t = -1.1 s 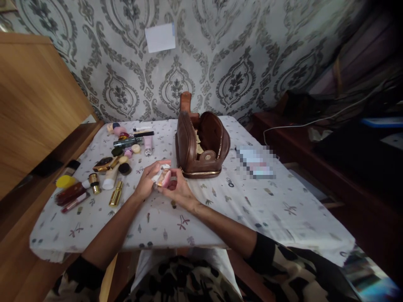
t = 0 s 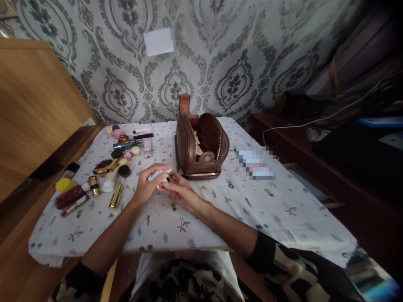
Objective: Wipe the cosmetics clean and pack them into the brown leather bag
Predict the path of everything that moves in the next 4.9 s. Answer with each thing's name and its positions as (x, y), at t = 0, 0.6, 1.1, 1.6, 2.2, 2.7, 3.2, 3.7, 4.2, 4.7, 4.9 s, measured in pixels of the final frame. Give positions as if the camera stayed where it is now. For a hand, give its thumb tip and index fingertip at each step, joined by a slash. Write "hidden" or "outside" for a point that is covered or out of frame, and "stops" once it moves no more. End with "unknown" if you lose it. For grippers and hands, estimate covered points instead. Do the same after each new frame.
round jar with pink lid: (166, 179) (160, 186) (159, 189) (169, 186) (166, 183) (165, 177) (184, 143) (211, 119) (202, 126) (205, 131) (204, 131)
white cleaning wipe: (160, 174) (154, 177) (152, 172) (169, 176) (160, 177) (147, 170) (163, 173) (191, 152) (188, 156) stops
left hand: (165, 173)/(170, 170) (152, 163)/(154, 176) (145, 163)/(154, 169) (178, 186)/(177, 166) (165, 175)/(163, 180) (149, 165)/(151, 174) (167, 169)/(168, 168) (192, 152)/(196, 143) (189, 153)/(191, 145) stops
right hand: (163, 184)/(165, 173) (160, 191)/(159, 181) (160, 190)/(152, 188) (174, 167)/(157, 183) (166, 173)/(161, 181) (163, 181)/(162, 174) (185, 145)/(184, 141) (212, 118)/(210, 121) (203, 125)/(207, 126) (205, 130)/(208, 122) (206, 131)/(207, 124)

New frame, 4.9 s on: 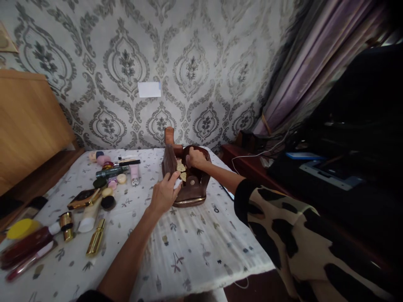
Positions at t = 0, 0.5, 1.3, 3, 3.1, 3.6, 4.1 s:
right hand: (189, 159)/(190, 153) (187, 159)/(188, 155) (179, 164)/(183, 161) unknown

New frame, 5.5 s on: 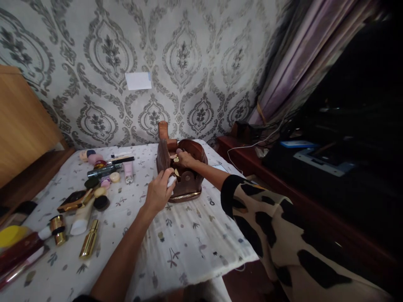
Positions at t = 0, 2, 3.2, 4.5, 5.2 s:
white cleaning wipe: (171, 180) (171, 181) (171, 182) (60, 196) (65, 190)
gold and black square compact: (74, 200) (74, 200) (74, 200) hidden (71, 190)
left hand: (173, 178)/(175, 171) (173, 179)/(174, 171) (173, 179)/(175, 170) (68, 194)/(68, 190) (84, 186)/(69, 183)
right hand: (174, 165)/(178, 156) (177, 176)/(178, 169) (184, 157)/(180, 156) (148, 211)/(142, 212) (147, 210)/(143, 209)

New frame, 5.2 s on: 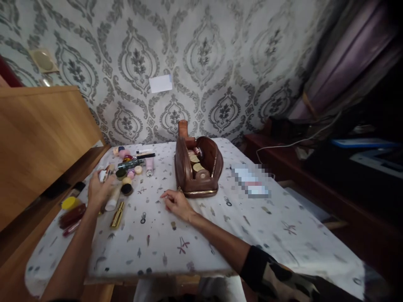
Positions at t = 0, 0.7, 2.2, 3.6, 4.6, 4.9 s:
white cleaning wipe: (103, 175) (172, 194) (152, 182) (153, 179) (147, 192) (142, 193)
gold and black square compact: (107, 176) hidden (167, 191) (167, 190) stops
left hand: (116, 174)/(106, 171) (173, 202)/(176, 184) (157, 177)/(158, 185) (154, 176)/(157, 174) (160, 197)/(153, 180) (155, 194)/(152, 184)
right hand: (163, 200)/(159, 199) (175, 177)/(161, 184) (169, 190)/(164, 188) (166, 196)/(168, 179) (173, 188)/(170, 184) (171, 189)/(171, 187)

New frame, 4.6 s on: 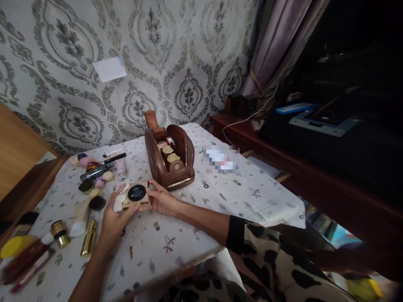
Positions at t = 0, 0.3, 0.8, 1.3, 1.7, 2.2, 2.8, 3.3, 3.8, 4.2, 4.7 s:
white cleaning wipe: (120, 201) (113, 204) (109, 204) (117, 201) (110, 204) (124, 201) (111, 204) (123, 196) (125, 210) (136, 215) (139, 213)
gold and black square compact: (137, 195) (135, 195) (136, 195) (137, 195) (135, 198) (139, 196) (134, 196) (137, 195) (137, 192) (140, 198) (129, 201)
left hand: (135, 202)/(125, 185) (129, 200)/(124, 190) (123, 198)/(119, 188) (128, 200)/(127, 188) (122, 197)/(122, 191) (136, 208)/(124, 183) (121, 198)/(122, 188) (137, 208)/(128, 184) (130, 205)/(134, 191) (139, 212)/(141, 188) (142, 213)/(150, 197)
right hand: (146, 189)/(145, 184) (144, 191)/(146, 188) (141, 198)/(141, 182) (144, 192)/(144, 189) (141, 200)/(141, 191) (139, 202)/(141, 188) (141, 199)/(144, 193) (139, 198)/(140, 184) (139, 201)/(143, 183) (138, 213)/(141, 186) (139, 218)/(139, 193)

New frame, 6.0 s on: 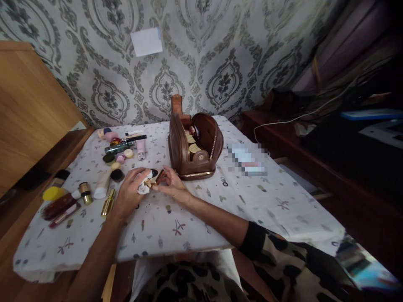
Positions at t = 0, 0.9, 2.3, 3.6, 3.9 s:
white cleaning wipe: (145, 185) (140, 179) (147, 183) (147, 189) (147, 188)
left hand: (146, 183)/(151, 171) (147, 181)/(141, 161) (147, 185)/(152, 174) (157, 190)/(156, 171) (151, 186)/(154, 174)
right hand: (152, 188)/(160, 168) (154, 185)/(155, 176) (160, 183)/(157, 176) unknown

